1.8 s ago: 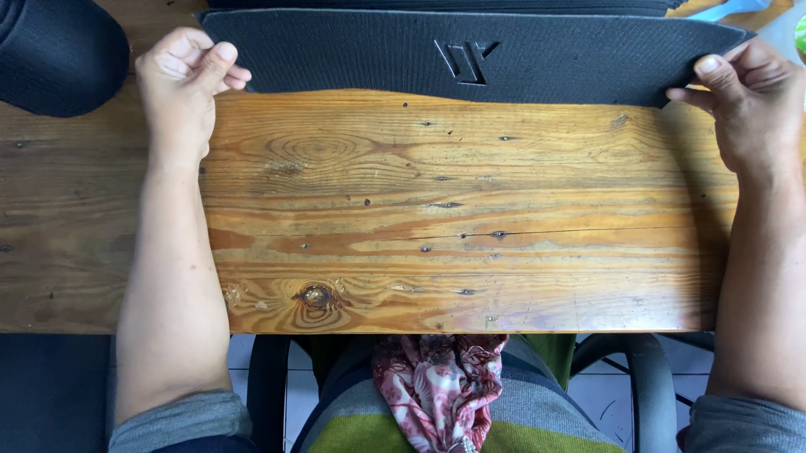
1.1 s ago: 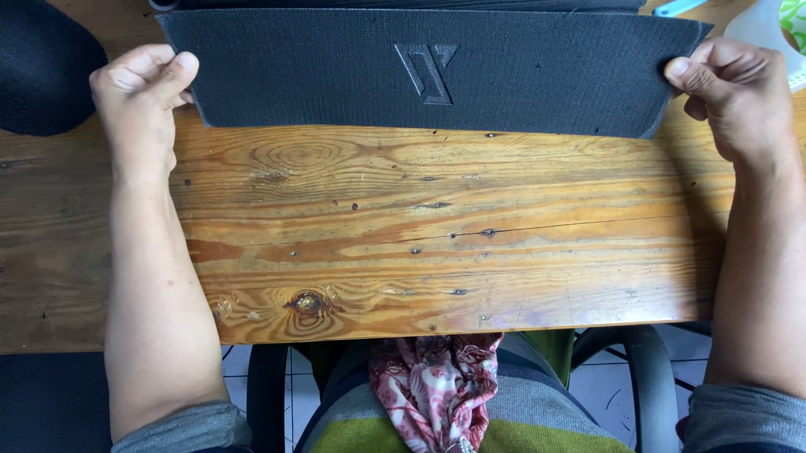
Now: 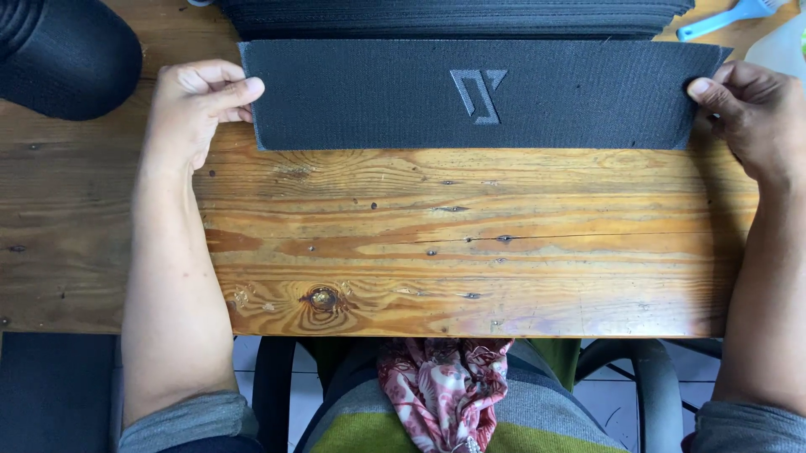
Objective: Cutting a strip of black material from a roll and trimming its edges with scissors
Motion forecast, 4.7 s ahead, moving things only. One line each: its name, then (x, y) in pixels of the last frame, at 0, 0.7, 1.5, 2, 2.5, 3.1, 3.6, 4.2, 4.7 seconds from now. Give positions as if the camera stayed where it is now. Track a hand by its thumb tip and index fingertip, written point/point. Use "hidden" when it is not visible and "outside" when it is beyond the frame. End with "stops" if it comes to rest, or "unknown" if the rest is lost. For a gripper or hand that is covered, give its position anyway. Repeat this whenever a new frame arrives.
black fabric strip with logo: (479, 94) (480, 89) (483, 85) (478, 93) (413, 107) (407, 112) (487, 100) (499, 104) (501, 104)
left hand: (260, 85)/(254, 91) (261, 75)/(252, 81) (254, 62)/(251, 82) (258, 69)/(247, 91) (206, 66)/(205, 86) (204, 67)/(205, 79) (277, 84)/(264, 98) (289, 96)/(288, 106) (292, 98)/(294, 106)
right hand: (692, 79)/(710, 103) (691, 82)/(708, 105) (693, 81)/(708, 93) (694, 85)/(712, 100) (627, 115)/(636, 130) (618, 120)/(620, 131) (699, 82)/(714, 100) (708, 82)/(721, 96) (708, 81)/(722, 98)

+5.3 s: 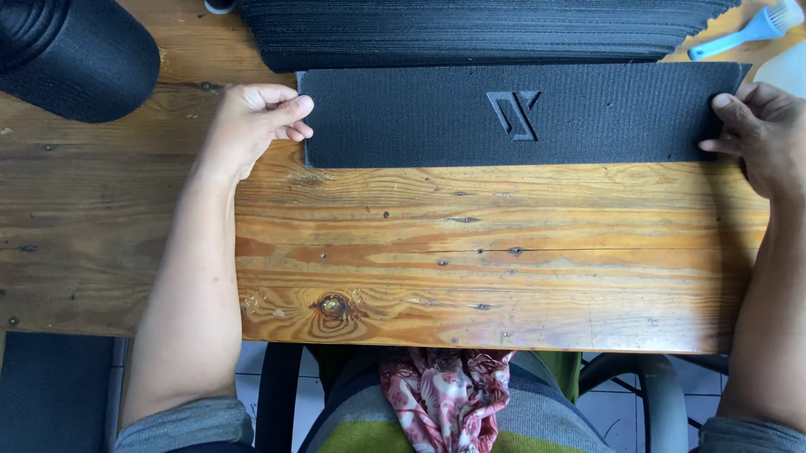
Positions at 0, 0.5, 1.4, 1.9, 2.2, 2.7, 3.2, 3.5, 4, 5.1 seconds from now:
black fabric strip with logo: (514, 115) (512, 115) (471, 129) (467, 132) (469, 133) (481, 129) (488, 121) (489, 118) stops
left hand: (311, 103)/(310, 110) (309, 103)/(310, 108) (269, 101)/(262, 120) (268, 102)/(266, 116) (271, 103)/(267, 102) (276, 100)/(269, 103) (285, 95)/(278, 101) (284, 94)/(274, 93) (281, 84)/(275, 91) (283, 83)/(275, 86)
right hand: (718, 96)/(727, 108) (716, 96)/(727, 110) (675, 121)/(685, 135) (669, 123)/(680, 140) (672, 122)/(677, 140) (687, 117)/(707, 148) (692, 108)/(703, 125) (692, 108)/(697, 120) (692, 108)/(702, 130) (697, 109)/(703, 125)

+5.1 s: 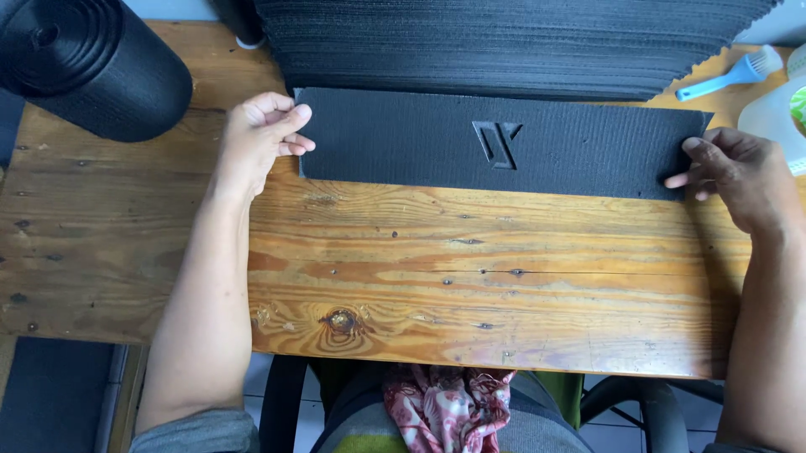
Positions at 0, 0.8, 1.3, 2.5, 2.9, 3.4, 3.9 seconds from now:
black fabric strip with logo: (499, 145) (459, 152) (430, 150) (454, 113) (460, 121) (450, 169) (419, 193)
left hand: (306, 110)/(299, 112) (277, 113)/(270, 105) (248, 107)/(243, 102) (244, 78)/(230, 83) (241, 82)/(229, 87) (263, 146)/(253, 151) (232, 184)/(220, 180)
right hand: (688, 143)/(694, 158) (660, 151)/(664, 165) (624, 157)/(627, 169) (670, 123)/(672, 138) (672, 127)/(681, 146) (645, 157)/(657, 184) (609, 171)/(634, 197)

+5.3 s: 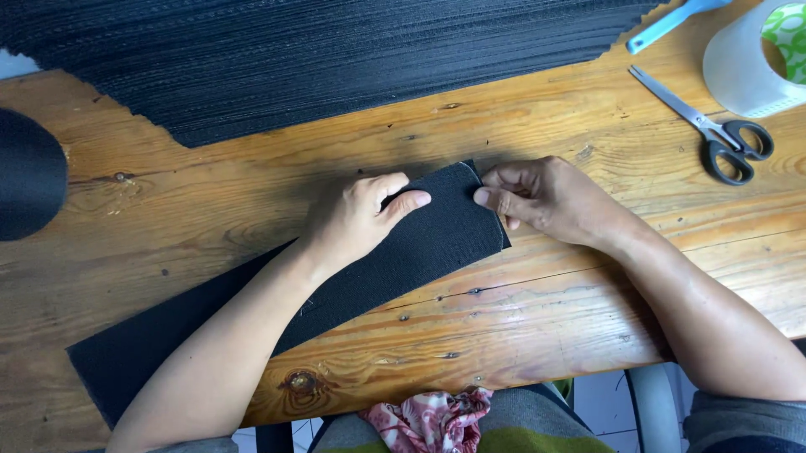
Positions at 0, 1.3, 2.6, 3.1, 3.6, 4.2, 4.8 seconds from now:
black fabric strip with logo: (293, 299) (279, 318) (297, 331) stops
left hand: (428, 194)/(395, 212) (410, 207)/(370, 226) (389, 190)/(354, 220) (386, 195)/(349, 226) (387, 195)/(353, 225) (389, 194)/(353, 224) (397, 199)/(358, 224)
right hand: (480, 204)/(482, 211) (464, 226)/(473, 239) (465, 221)/(473, 234) (496, 178)/(486, 213) (472, 217)/(480, 234) (460, 215)/(468, 231) (450, 199)/(453, 200)

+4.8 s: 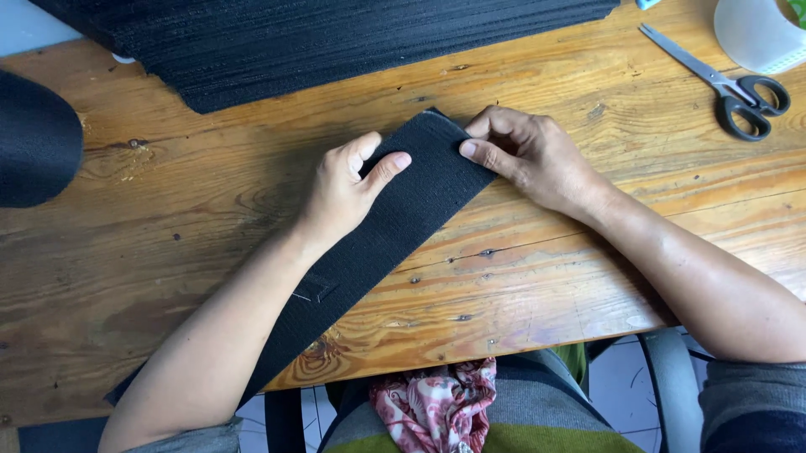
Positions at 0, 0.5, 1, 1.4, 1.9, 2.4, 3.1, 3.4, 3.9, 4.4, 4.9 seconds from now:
black-handled scissors: (720, 83) (720, 83) (685, 80) (521, 120) (522, 118) (531, 122) (539, 122) (524, 121) (518, 123) (516, 131) (510, 128)
right hand: (460, 149)/(463, 151) (540, 98)/(537, 81) (683, 80)/(677, 70) (546, 113)/(549, 101) (557, 154)/(566, 120) (572, 150)/(581, 116) (566, 151)/(572, 122) (558, 152)/(565, 118) (554, 154)/(560, 115) (557, 162)/(557, 117) (547, 156)/(551, 115)

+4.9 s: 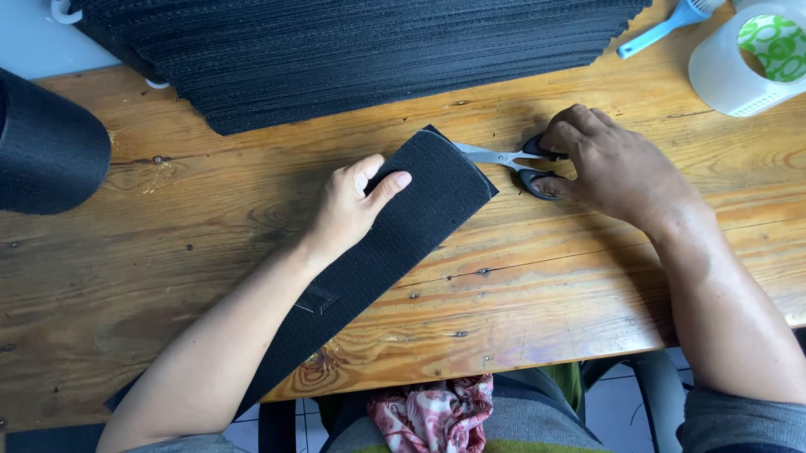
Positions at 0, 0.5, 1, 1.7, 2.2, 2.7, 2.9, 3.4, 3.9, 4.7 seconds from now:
black fabric strip with logo: (310, 292) (311, 291) (310, 292) (310, 291) (310, 292) (310, 292) (311, 292) (310, 293) (311, 294) (286, 300)
black-handled scissors: (506, 159) (505, 160) (488, 167) stops
left hand: (405, 174)/(371, 193) (406, 174)/(374, 194) (404, 174)/(373, 193) (405, 175)/(371, 193) (408, 171)/(372, 195) (408, 170)/(372, 195) (409, 172)/(372, 196) (409, 169)/(372, 194) (408, 172)/(372, 195) (376, 183)/(340, 200)
right hand: (540, 184)/(544, 148) (535, 185)/(542, 151) (522, 186)/(537, 162) (494, 180)/(494, 178) (512, 156)/(519, 155) (491, 180)/(498, 171) (493, 180)/(501, 171) (508, 185)/(520, 162) (492, 189)/(498, 182) (518, 187)/(524, 168)

